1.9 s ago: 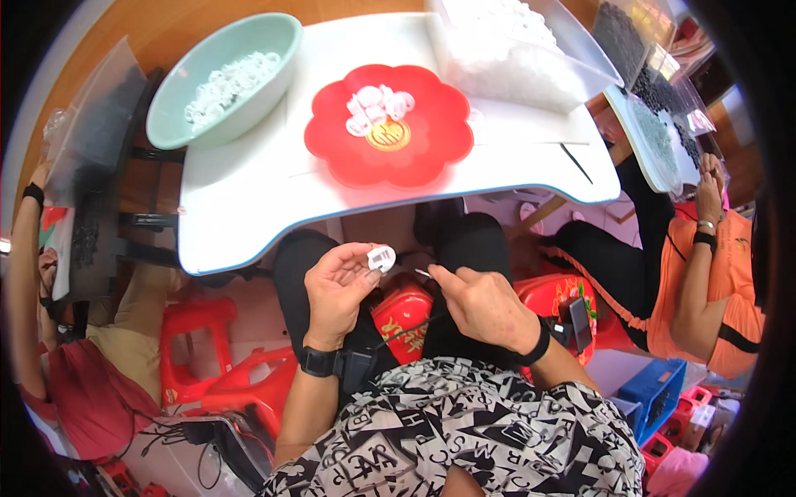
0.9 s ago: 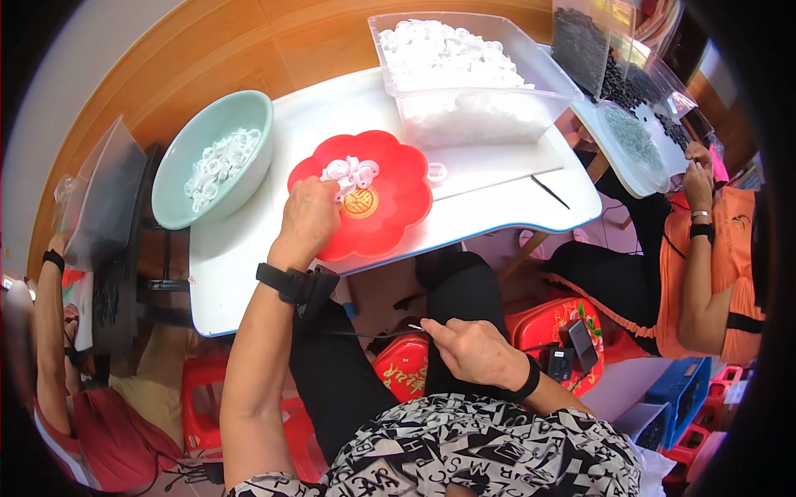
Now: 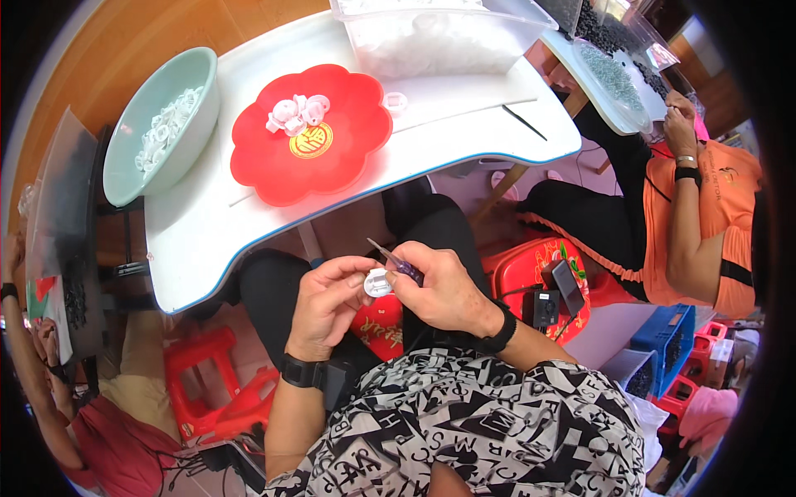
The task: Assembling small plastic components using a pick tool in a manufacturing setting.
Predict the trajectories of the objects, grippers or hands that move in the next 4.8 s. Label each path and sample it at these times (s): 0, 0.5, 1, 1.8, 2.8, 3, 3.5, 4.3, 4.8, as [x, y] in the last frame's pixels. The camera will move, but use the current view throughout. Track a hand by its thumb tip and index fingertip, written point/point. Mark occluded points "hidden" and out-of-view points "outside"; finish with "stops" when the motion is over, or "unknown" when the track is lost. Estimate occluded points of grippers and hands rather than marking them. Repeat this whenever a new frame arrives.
purple-handled metal pick tool: [397, 262] [374, 265] [367, 283] [361, 278] [366, 266] [365, 264] [363, 264] [362, 271] [362, 270]
small round white plastic component: [378, 283] [360, 277] [344, 268] [340, 267] [347, 262] [347, 262] [348, 265] [351, 271] [341, 258]
left hand: [358, 282]/[368, 266] [358, 289]/[352, 254] [349, 283]/[338, 248] [346, 283]/[337, 250] [346, 274]/[344, 246] [346, 274]/[344, 246] unknown
right hand: [390, 277]/[394, 270] [381, 276]/[380, 273] [387, 299]/[367, 261] [387, 294]/[357, 255] [392, 284]/[371, 256] [393, 284]/[371, 256] [395, 288]/[372, 256] [396, 297]/[378, 264] [375, 282]/[360, 262]

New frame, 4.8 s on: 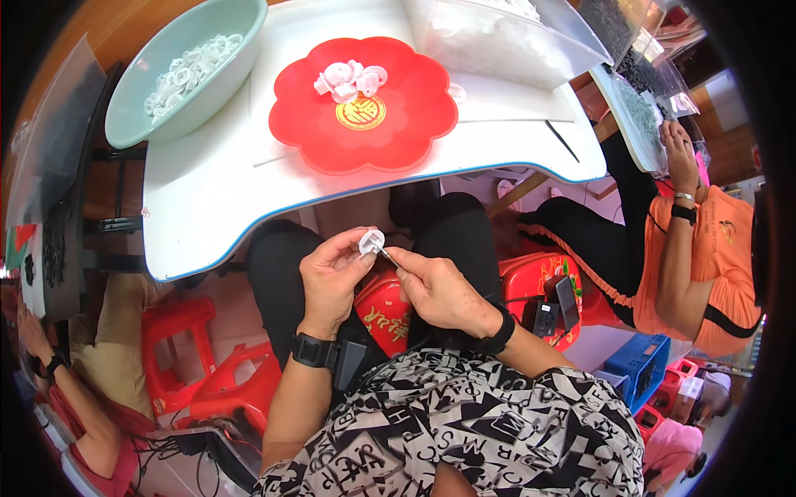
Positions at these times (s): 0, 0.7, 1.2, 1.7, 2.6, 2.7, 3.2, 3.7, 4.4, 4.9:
purple-handled metal pick tool: [389, 258] [388, 260] [378, 258] [379, 256] [389, 251] [395, 258] [424, 254] [421, 255] [430, 231] [429, 257]
small round white plastic component: [371, 242] [375, 242] [372, 248] [370, 245] [349, 239] [331, 234] hidden hidden hidden hidden
small round white plastic component: [323, 86] [323, 86] [323, 86] [323, 86] [323, 86] [323, 86] [323, 86] [325, 88] [419, 256] [408, 285]
left hand: [373, 257]/[367, 230] [374, 257]/[371, 234] [371, 259]/[370, 243] [371, 258]/[367, 239] [345, 252]/[334, 229] [326, 247]/[313, 221] [193, 56]/[183, 56] [324, 97]/[322, 85] [408, 282]/[414, 254] [401, 297]/[403, 263]
right hand: [403, 273]/[387, 250] [398, 279]/[384, 257] [402, 285]/[391, 245] [414, 289]/[397, 247] [419, 286]/[401, 247] [429, 285]/[412, 253] [451, 281]/[440, 252] [447, 282]/[436, 253] [434, 255]/[418, 245] [418, 285]/[407, 270]

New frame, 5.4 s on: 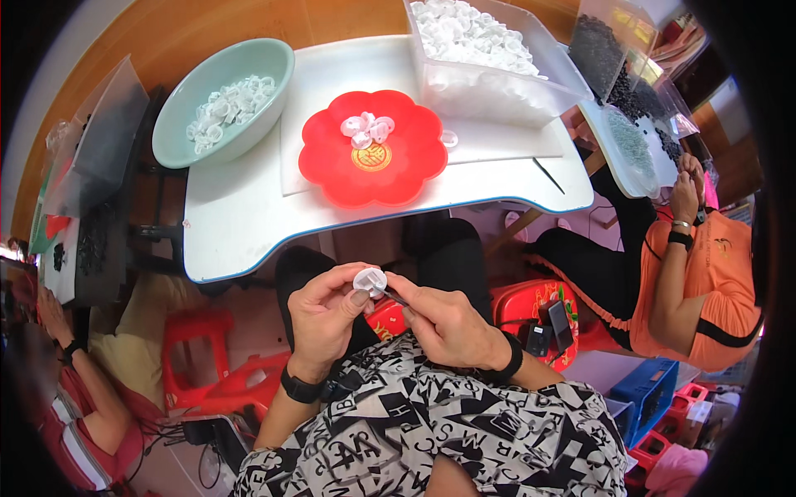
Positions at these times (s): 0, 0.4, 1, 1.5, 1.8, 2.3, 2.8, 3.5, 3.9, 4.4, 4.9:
purple-handled metal pick tool: [394, 296] [382, 291] [380, 276] [380, 280] [374, 272] [388, 280] [380, 279] stops
small round white plastic component: [369, 282] [356, 277] [361, 269] [366, 275] [362, 269] [365, 263] [364, 263] [372, 271] [366, 268] [371, 270] [373, 274]
left hand: [366, 294]/[368, 269] [353, 290]/[352, 266] [360, 281]/[358, 259] [365, 285]/[365, 268] [365, 281]/[360, 261] [367, 279]/[357, 252] [369, 280]/[359, 258] [372, 283]/[371, 266] [365, 282]/[363, 260] [368, 285]/[367, 261] [369, 287]/[371, 266]
right hand: [411, 313]/[394, 268] [404, 312]/[374, 273] [411, 300]/[384, 265] [413, 312]/[390, 271] [406, 305]/[387, 268] [399, 295]/[379, 271] [395, 303]/[377, 270] [405, 305]/[388, 268] [420, 305]/[396, 267] [419, 308]/[392, 268] [413, 308]/[393, 269]

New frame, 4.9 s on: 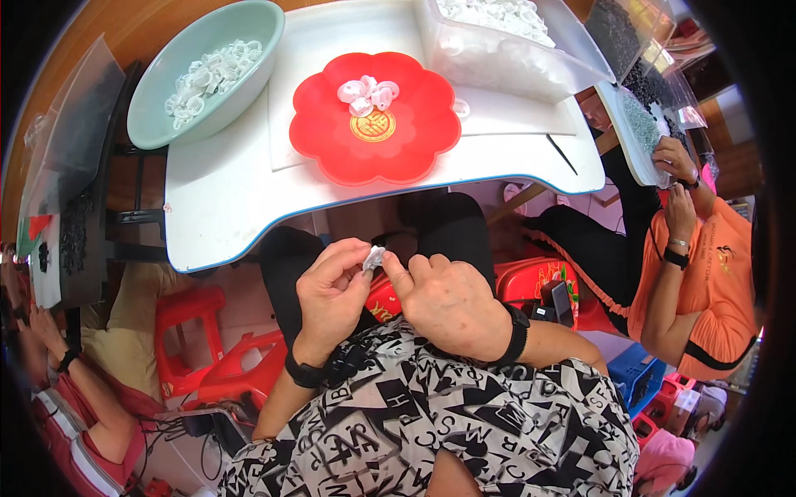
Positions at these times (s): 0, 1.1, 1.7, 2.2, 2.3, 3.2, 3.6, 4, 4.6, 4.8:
purple-handled metal pick tool: [382, 263] [383, 263] [411, 251] [420, 247] [419, 248] [417, 251] [425, 240] [418, 234] [411, 244] [406, 253]
small round white plastic component: [374, 258] [375, 255] [333, 210] hidden hidden hidden hidden hidden hidden hidden
small round white plastic component: hidden hidden hidden hidden hidden [348, 128] [370, 171] [385, 250] [380, 245] [374, 245]
left hand: [370, 272]/[372, 250] [371, 269]/[370, 246] [323, 225]/[316, 200] [313, 99]/[313, 82] [334, 115]/[335, 86] [344, 136]/[351, 117] [366, 177]/[376, 148] [366, 245]/[390, 228] [370, 255]/[380, 227] [364, 248]/[372, 223]
right hand: [418, 295]/[397, 254] [417, 293]/[402, 256] [438, 279]/[428, 247] [445, 274]/[437, 245] [444, 273]/[436, 245] [441, 275]/[433, 250] [445, 268]/[437, 238] [408, 247]/[408, 238] [404, 256]/[403, 246] [417, 272]/[407, 240]

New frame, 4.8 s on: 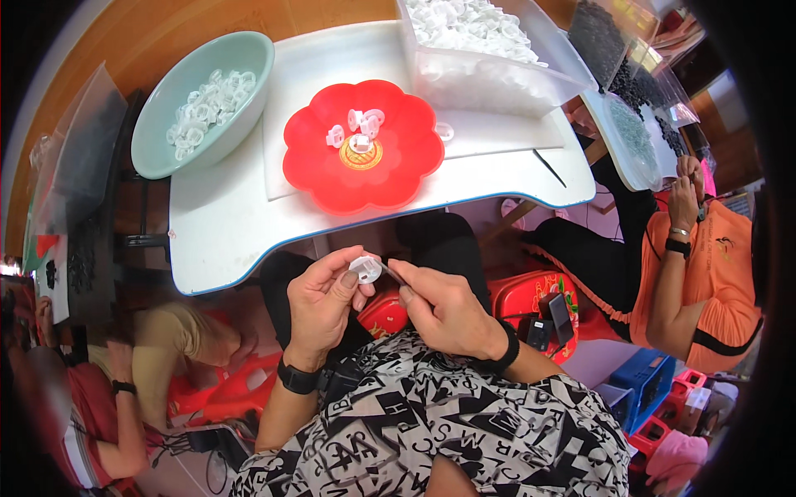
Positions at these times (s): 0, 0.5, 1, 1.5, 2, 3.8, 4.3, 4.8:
small round white plastic component: [364, 268] [366, 267] [368, 266] [369, 265] [373, 267] [378, 264] [377, 265] [382, 270]
left hand: [355, 272]/[363, 248] [352, 272]/[363, 250] [355, 273]/[365, 251] [359, 273]/[367, 252] [369, 276]/[373, 253] [377, 277]/[377, 257] [376, 279]/[377, 255] [384, 282]/[384, 260]
right hand: [406, 293]/[395, 262] [407, 305]/[386, 262] [412, 301]/[387, 263] [414, 304]/[396, 264] [417, 305]/[398, 263] [411, 303]/[396, 261] [432, 306]/[409, 263] [424, 307]/[403, 266]

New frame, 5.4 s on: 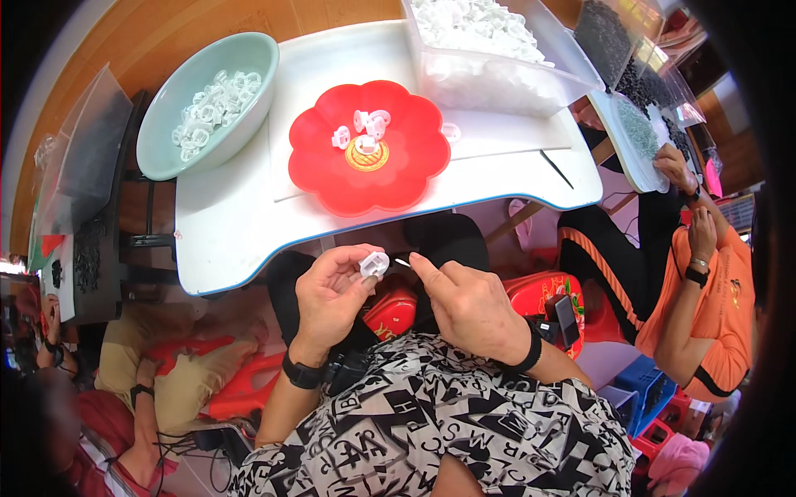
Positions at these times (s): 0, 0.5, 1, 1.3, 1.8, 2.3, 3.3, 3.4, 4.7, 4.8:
purple-handled metal pick tool: [403, 262] [413, 269] [418, 265] [421, 264] [414, 258] [403, 269] [391, 281] stops
small round white plastic component: [374, 265] [302, 191] hidden hidden hidden hidden hidden hidden hidden hidden
small round white plastic component: [341, 137] [341, 137] [343, 134] [341, 140] [395, 279] [377, 284] [369, 275] stops
left hand: [374, 277]/[371, 251] [296, 206]/[291, 181] [331, 145]/[333, 130] [341, 160]/[344, 145] [378, 285]/[389, 267] [371, 292]/[375, 265] [366, 283]/[369, 257] [366, 283]/[370, 257] [373, 283]/[374, 260] [373, 283]/[374, 260]
right hand: [438, 297]/[419, 257] [443, 294]/[428, 262] [446, 292]/[433, 261] [447, 290]/[437, 259] [405, 276]/[406, 272] [395, 287]/[395, 277] [413, 302]/[387, 267] [413, 301]/[388, 266] [426, 305]/[406, 270] [425, 305]/[406, 270]

